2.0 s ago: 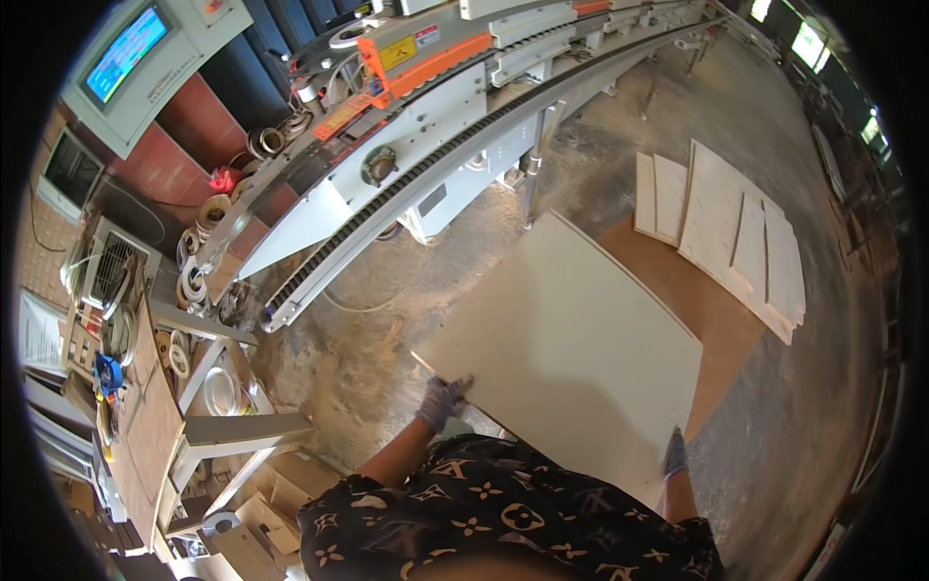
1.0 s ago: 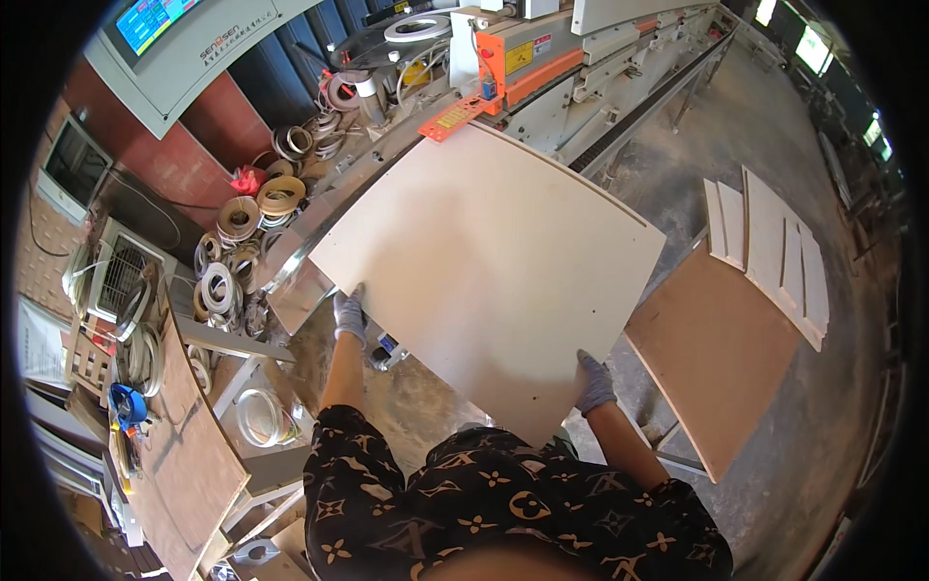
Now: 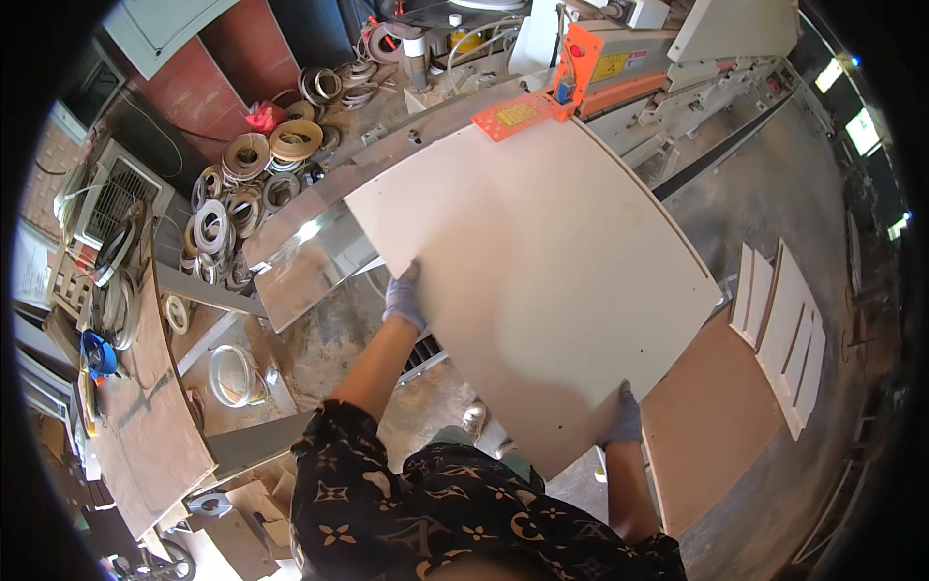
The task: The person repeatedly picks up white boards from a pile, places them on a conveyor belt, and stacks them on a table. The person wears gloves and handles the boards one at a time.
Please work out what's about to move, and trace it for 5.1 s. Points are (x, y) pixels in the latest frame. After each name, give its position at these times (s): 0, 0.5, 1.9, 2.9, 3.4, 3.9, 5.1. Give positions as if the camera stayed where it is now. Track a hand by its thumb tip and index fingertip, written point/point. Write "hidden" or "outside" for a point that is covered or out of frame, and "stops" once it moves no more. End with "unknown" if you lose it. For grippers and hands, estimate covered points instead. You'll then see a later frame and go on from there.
large plain white board: (537, 276) (588, 244) (769, 102) stops
cart with brown top: (707, 414) (707, 414) (685, 432) (677, 476) (693, 489) stops
medium white board with label and recess: (809, 367) (809, 367) (809, 367) (809, 367) (809, 367) (809, 367) (764, 351)
small narrow white board with label: (795, 349) (795, 349) (795, 349) (795, 349) (795, 349) (748, 346) (689, 318)
left hand: (412, 261)/(422, 258) (485, 229)/(468, 229) (480, 319)/(470, 275) (472, 313)/(464, 266) (518, 293)/(524, 247) (604, 324)/(612, 287) (670, 331)/(660, 327)
right hand: (625, 383)/(600, 375) (660, 385)/(640, 379) (614, 462)/(612, 435) (614, 552)/(607, 531) (658, 520)/(663, 536) (763, 394)/(770, 402) (779, 390)/(785, 405)

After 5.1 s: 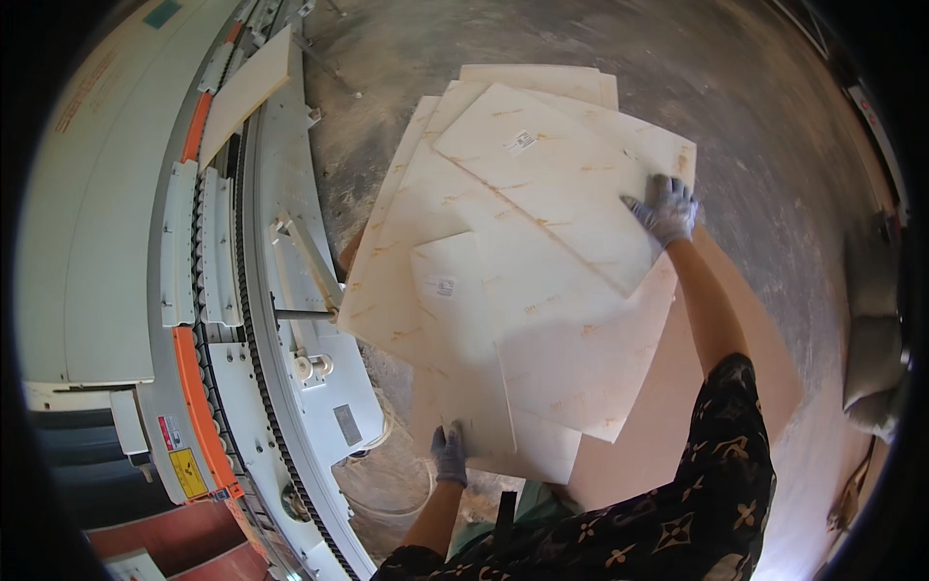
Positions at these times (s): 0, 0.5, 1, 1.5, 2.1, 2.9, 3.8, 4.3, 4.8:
medium white board with label and recess: (559, 182) (612, 302) (547, 547) outside outside outside (307, 578) (279, 579) (272, 543)
small narrow white board with label: (462, 341) (458, 339) (443, 347) (477, 332) stops
left hand: (452, 424)/(450, 420) (447, 419)/(446, 413) (457, 421)/(463, 399) (291, 517)/(301, 480) (291, 548)/(287, 551) (323, 536)/(318, 530) (332, 547)/(343, 535) (314, 528)/(317, 518) (317, 491)/(306, 478)
right hand: (629, 199)/(660, 178) (635, 381)/(647, 367) (619, 510)/(621, 461) (484, 542)/(475, 516) outside/(423, 570) (431, 561)/(427, 532) (391, 436)/(401, 452) (379, 518)/(381, 508) (349, 484)/(351, 479)

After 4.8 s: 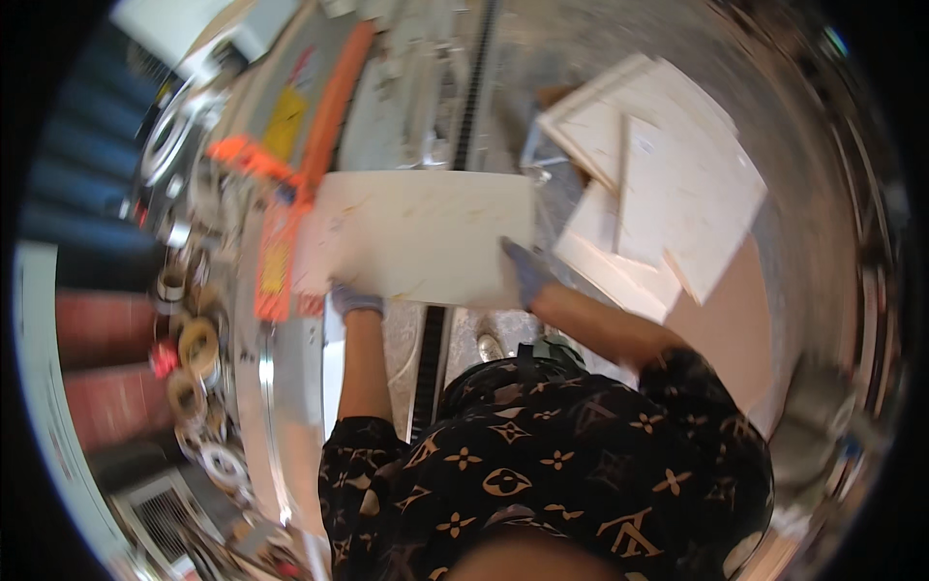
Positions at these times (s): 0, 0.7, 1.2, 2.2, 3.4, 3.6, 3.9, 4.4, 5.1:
medium white board with label and recess: (421, 237) outside stops
small narrow white board with label: (643, 189) (638, 191) (566, 233) (366, 291) (640, 24) stops
large white board with holes and edge notch: (697, 182) (697, 182) (697, 182) (697, 182) (674, 170) (671, 178) (697, 212) (803, 226) (691, 257)
left hand: (369, 274)/(358, 254) (402, 266)/(402, 261) (502, 267)/(494, 255) (340, 283)/(341, 278) (465, 241)/(452, 235) (562, 268)/(560, 244) (612, 287)/(618, 237) (734, 321)/(731, 271) (593, 267)/(592, 263)
right hand: (503, 236)/(483, 243) (632, 245)/(626, 251) (654, 303)/(643, 284) (447, 262)/(459, 255) (686, 272)/(681, 282) (670, 287)/(662, 294) (687, 343)/(683, 343) (867, 324)/(871, 312) (674, 409)/(684, 396)

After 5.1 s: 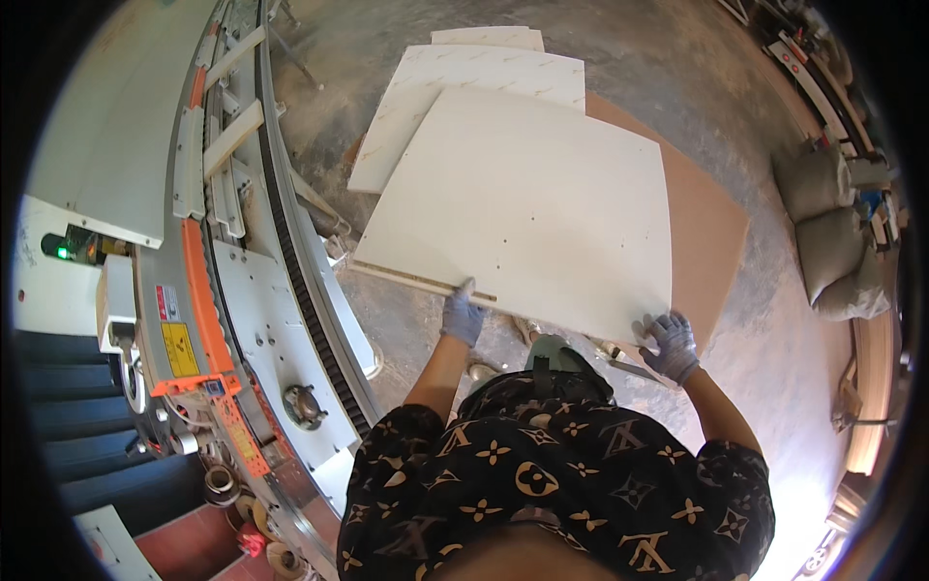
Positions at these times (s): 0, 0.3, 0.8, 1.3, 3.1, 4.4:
large white board with holes and edge notch: (530, 211) (537, 253) (506, 379) (432, 452) (373, 415) (248, 149)
large white board with long groove: (450, 80) (450, 80) (450, 80) (450, 80) (450, 80) (628, 196)
left hand: (470, 278)/(472, 272) (514, 341)/(520, 332) (547, 475)/(545, 469) (470, 521)/(471, 515) (338, 504)/(344, 488) (514, 349)/(490, 330)
right hand: (646, 346)/(647, 327) (681, 276)/(672, 280) (648, 244)/(645, 246) (552, 294)/(539, 291) (481, 294)/(471, 305) (757, 245)/(757, 240)

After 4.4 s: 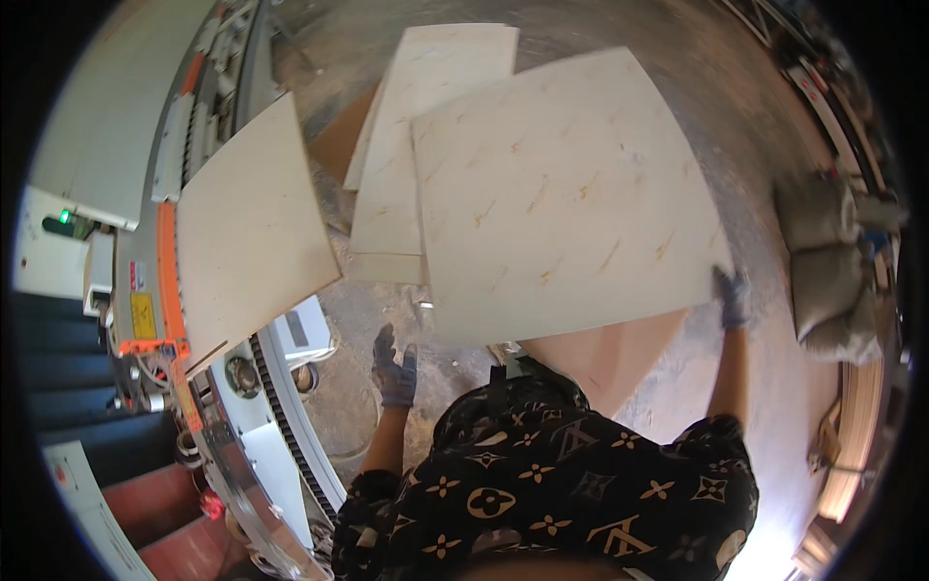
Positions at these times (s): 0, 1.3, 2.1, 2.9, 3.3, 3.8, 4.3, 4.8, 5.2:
large white board with long groove: (566, 203) (463, 419) (435, 344) (326, 474) (292, 500) (276, 470) (242, 443) (252, 211) (252, 211)
long white board: (414, 123) (414, 123) (414, 123) (414, 123) (414, 123) (414, 123) (424, 157) (451, 160) (484, 184)
left hand: (410, 350)/(388, 329) (403, 396)/(434, 375) (406, 456)/(404, 443) (397, 517)/(382, 506) (389, 524)/(390, 504) (365, 506)/(369, 482) (344, 476)/(350, 454) (392, 456)/(391, 445) (436, 351)/(410, 345)
right hand: (715, 269)/(718, 264) (591, 459)/(609, 418) (616, 266)/(600, 266) (408, 313)/(406, 328) (373, 371)/(367, 387) (346, 355)/(342, 369) (465, 265)/(493, 254) (507, 264)/(514, 261) (566, 302)/(570, 298)

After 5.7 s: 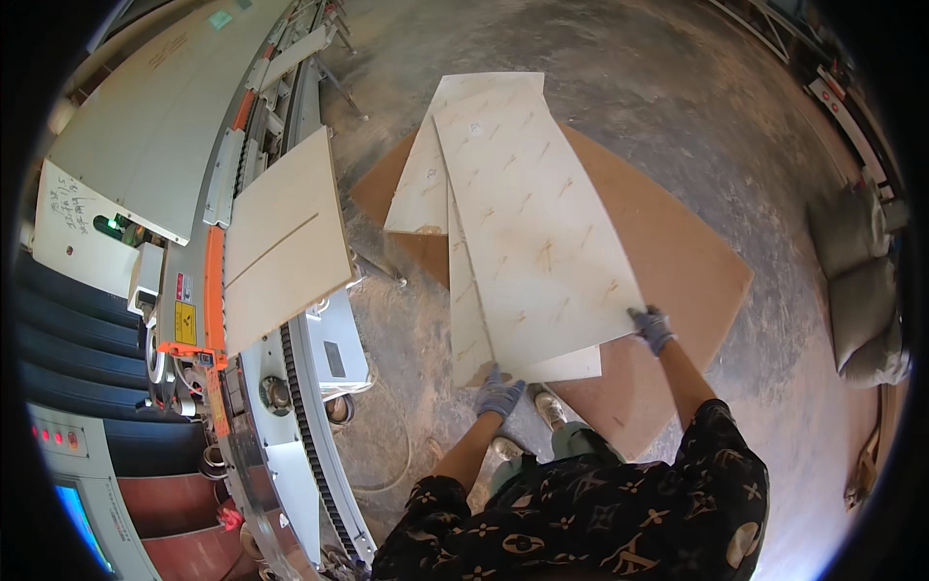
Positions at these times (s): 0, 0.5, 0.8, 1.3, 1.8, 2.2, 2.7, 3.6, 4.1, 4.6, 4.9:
long white board: (534, 225) (545, 271) (527, 306) (529, 337) (484, 376) (387, 421) (358, 555) outside (392, 579) (437, 567) (434, 490)
left hand: (523, 381)/(500, 365) (479, 271)/(495, 262) (469, 298)/(470, 299) (508, 373)/(507, 372) (500, 440)/(501, 435) (392, 511)/(392, 491) outside outside outside/(578, 566) (495, 573)/(476, 569) (508, 504)/(513, 481)
right hand: (629, 307)/(633, 309) (708, 398)/(715, 383) (660, 449)/(663, 444) (704, 397)/(700, 400) (714, 351)/(698, 353) (654, 286)/(639, 284) (436, 286)/(445, 296) (311, 445)/(296, 427) (567, 559)/(547, 548) (620, 459)/(587, 468) (606, 415)/(585, 410)

